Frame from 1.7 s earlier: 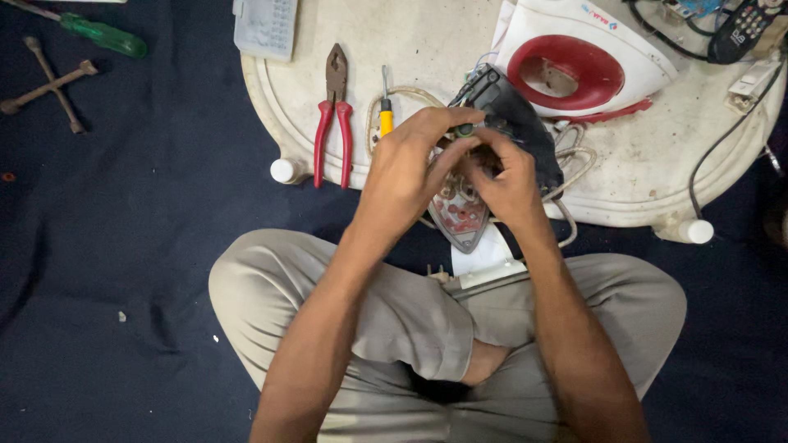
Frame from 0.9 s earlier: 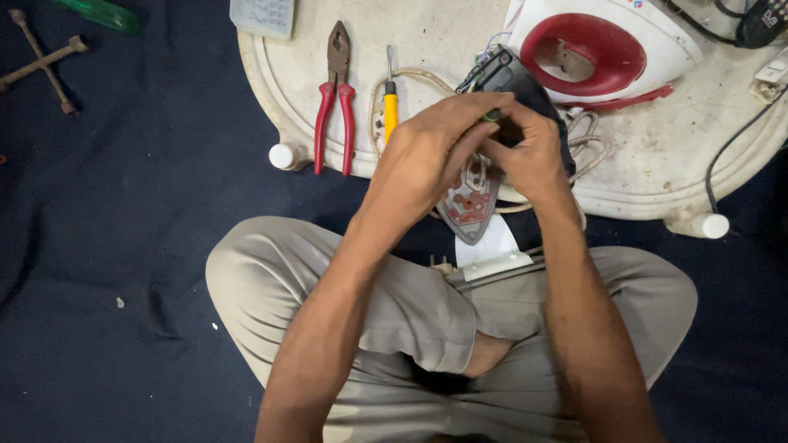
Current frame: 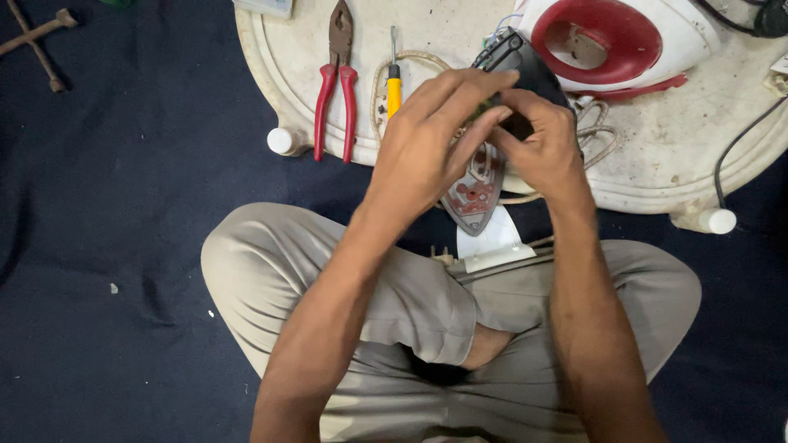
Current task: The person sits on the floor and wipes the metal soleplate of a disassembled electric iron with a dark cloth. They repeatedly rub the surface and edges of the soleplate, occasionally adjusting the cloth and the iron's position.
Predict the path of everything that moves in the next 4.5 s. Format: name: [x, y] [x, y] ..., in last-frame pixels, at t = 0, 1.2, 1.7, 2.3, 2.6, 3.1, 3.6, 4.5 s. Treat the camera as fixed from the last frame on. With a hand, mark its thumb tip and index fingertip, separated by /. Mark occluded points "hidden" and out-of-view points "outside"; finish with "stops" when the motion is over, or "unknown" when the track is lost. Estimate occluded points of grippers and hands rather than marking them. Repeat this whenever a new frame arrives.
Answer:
small light-green screwdriver: [483, 108] [491, 119] [482, 113] [480, 110] [464, 112] [471, 115] [478, 114] [491, 113]
left hand: [499, 117]/[498, 84] [486, 128]/[497, 97] [494, 121]/[482, 97] [495, 112]/[474, 97] [485, 109]/[462, 100] [492, 119]/[478, 100] [493, 122]/[490, 91] [496, 130]/[497, 93]
right hand: [487, 122]/[500, 90] [487, 131]/[487, 115] [480, 128]/[485, 99] [487, 127]/[486, 94] [486, 132]/[481, 108] [485, 132]/[480, 118] [481, 126]/[485, 103] [488, 130]/[488, 118]

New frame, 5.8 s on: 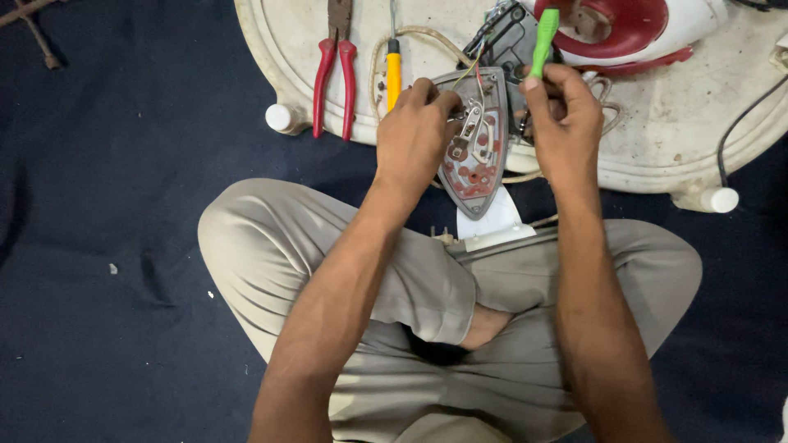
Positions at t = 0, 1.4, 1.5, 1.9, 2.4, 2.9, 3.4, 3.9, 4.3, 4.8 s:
small light-green screwdriver: [539, 59] [497, 66] [497, 58] [505, 69] [496, 62] [497, 64] [494, 87] [498, 89] [492, 81] [477, 73]
metal iron soleplate: [474, 141] [467, 140] [467, 138] [464, 143] [461, 143] [466, 143] [468, 148] [471, 139] [470, 139] [493, 141]
left hand: [460, 124]/[457, 106] [451, 117]/[441, 101] [448, 123]/[441, 111] [443, 122]/[436, 116] [437, 129]/[438, 117] [434, 99]/[426, 93] [445, 103]/[440, 92] [448, 90]/[440, 85] [449, 91]/[440, 88] [493, 92]/[484, 81]
right hand: [529, 82]/[529, 71] [488, 114]/[492, 78] [491, 111]/[497, 76] [478, 114]/[479, 94] [454, 129]/[461, 110] [504, 92]/[505, 84] [504, 107]/[522, 76] [510, 114]/[525, 79] [505, 120]/[511, 94] [514, 126]/[522, 96]

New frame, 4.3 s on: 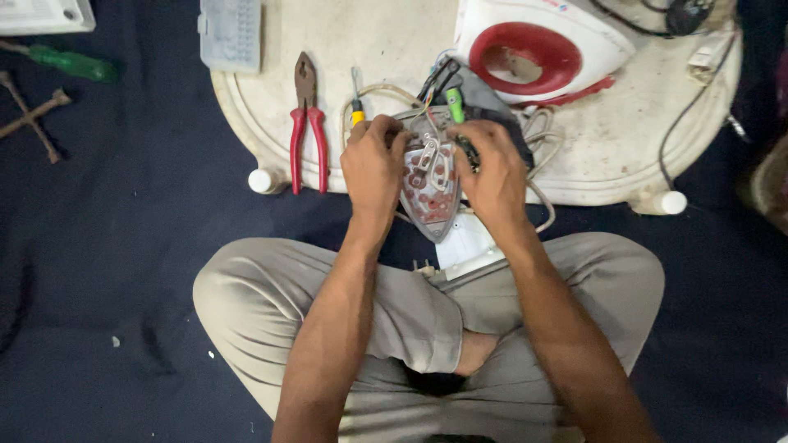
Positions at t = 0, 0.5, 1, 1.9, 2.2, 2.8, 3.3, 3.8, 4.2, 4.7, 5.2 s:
small light-green screwdriver: [458, 113] [453, 131] stops
metal iron soleplate: [430, 171] [452, 170] [450, 169] [423, 171] [423, 171] [423, 171] [423, 171] [423, 171] [423, 171] [423, 171] [432, 154]
dark cloth: hidden outside outside outside outside outside outside [572, 158] [457, 168] [398, 140] [426, 157]
left hand: [405, 132]/[397, 131] [439, 130]/[431, 120] [434, 114]/[438, 111] [710, 146]/[724, 121] outside outside outside [610, 121]/[626, 127] [473, 183]/[464, 133] [399, 119]/[372, 100] [414, 153]/[400, 129]
right hand: [456, 151]/[456, 129] [467, 155]/[468, 129] [483, 135]/[483, 113] [765, 156]/[785, 142] outside outside outside [656, 211]/[762, 114] [477, 175]/[476, 135] [457, 166]/[465, 139] [454, 147]/[471, 121]

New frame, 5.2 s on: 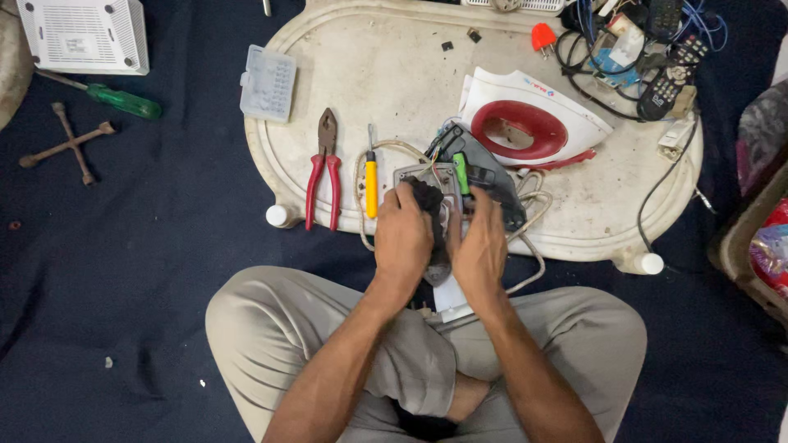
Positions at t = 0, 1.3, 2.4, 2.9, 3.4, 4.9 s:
small light-green screwdriver: [463, 180] [403, 129] [359, 156] stops
metal iron soleplate: [437, 215] [440, 224] [449, 222] [477, 207] [481, 187] [476, 198]
dark cloth: [427, 212] [394, 176] [422, 220] [449, 204] [490, 234] [475, 237]
left hand: [420, 212]/[408, 189] [385, 182]/[372, 155] [442, 218]/[415, 189] [432, 212]/[424, 180] [481, 261]/[497, 221] [487, 249]/[470, 218]
right hand: [456, 210]/[474, 188] [442, 183]/[427, 172] [468, 202]/[461, 196] [510, 184]/[495, 181] [516, 182]/[501, 178] [511, 196]/[502, 180]

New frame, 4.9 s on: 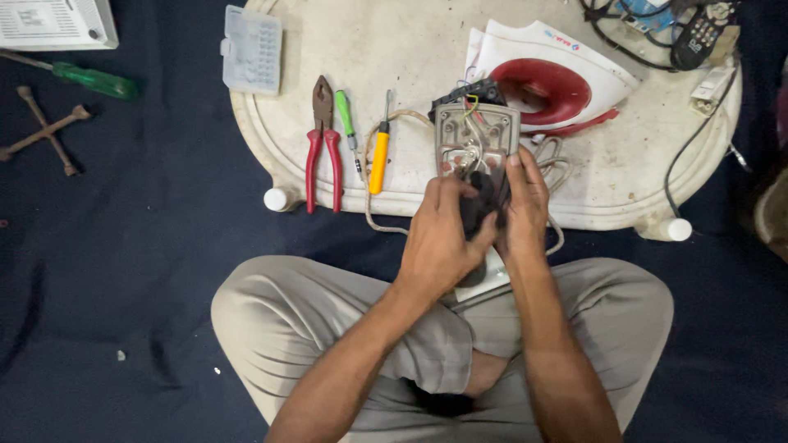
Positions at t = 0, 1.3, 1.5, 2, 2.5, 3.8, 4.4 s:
metal iron soleplate: [475, 166] [451, 162] [472, 175] [466, 196] [471, 202] [472, 217] [472, 209]
dark cloth: [478, 215] [478, 172] [467, 175] [445, 156] [444, 156] [445, 176] [443, 173]
black plastic iron base cover: [470, 97] [470, 97] [470, 97] [470, 97] [470, 97] [478, 136] [486, 137]
left hand: [490, 222]/[470, 189] [481, 197]/[482, 160] [469, 189]/[467, 145] [447, 158]/[439, 125] [448, 182]/[459, 142] [453, 154]/[428, 134] [459, 165]/[446, 152]
right hand: [513, 161]/[503, 144] [493, 171]/[486, 152] [490, 171]/[481, 156] [490, 179]/[482, 170] [493, 180]/[483, 173] [487, 129]/[490, 109] [498, 140]/[503, 121]

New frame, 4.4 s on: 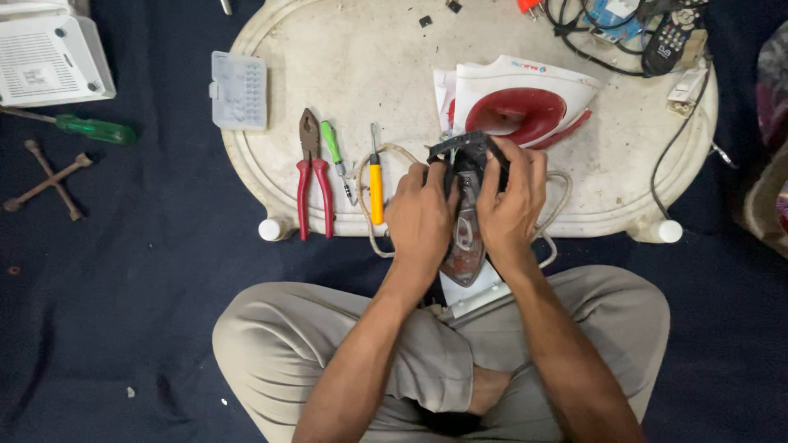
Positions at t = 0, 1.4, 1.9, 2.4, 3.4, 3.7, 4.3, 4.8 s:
metal iron soleplate: [463, 231] [464, 251] [464, 245] [470, 254] stops
dark cloth: [441, 191] [426, 222] [414, 229] [437, 196] [442, 220] [434, 223] [427, 221] [424, 232]
black plastic iron base cover: [475, 160] [496, 177] stops
left hand: [456, 182]/[442, 170] [397, 189]/[399, 177] [386, 197]/[390, 180] [439, 181]/[432, 170] [414, 172]/[430, 173] [405, 162]/[413, 163] [409, 172]/[421, 172] [397, 182]/[409, 180]
right hand: [492, 158]/[496, 139] [454, 188]/[445, 165] [451, 189]/[447, 176] [452, 188]/[447, 161] [462, 174]/[463, 165] [458, 176]/[458, 167] [455, 175]/[457, 167] [463, 167]/[467, 159]

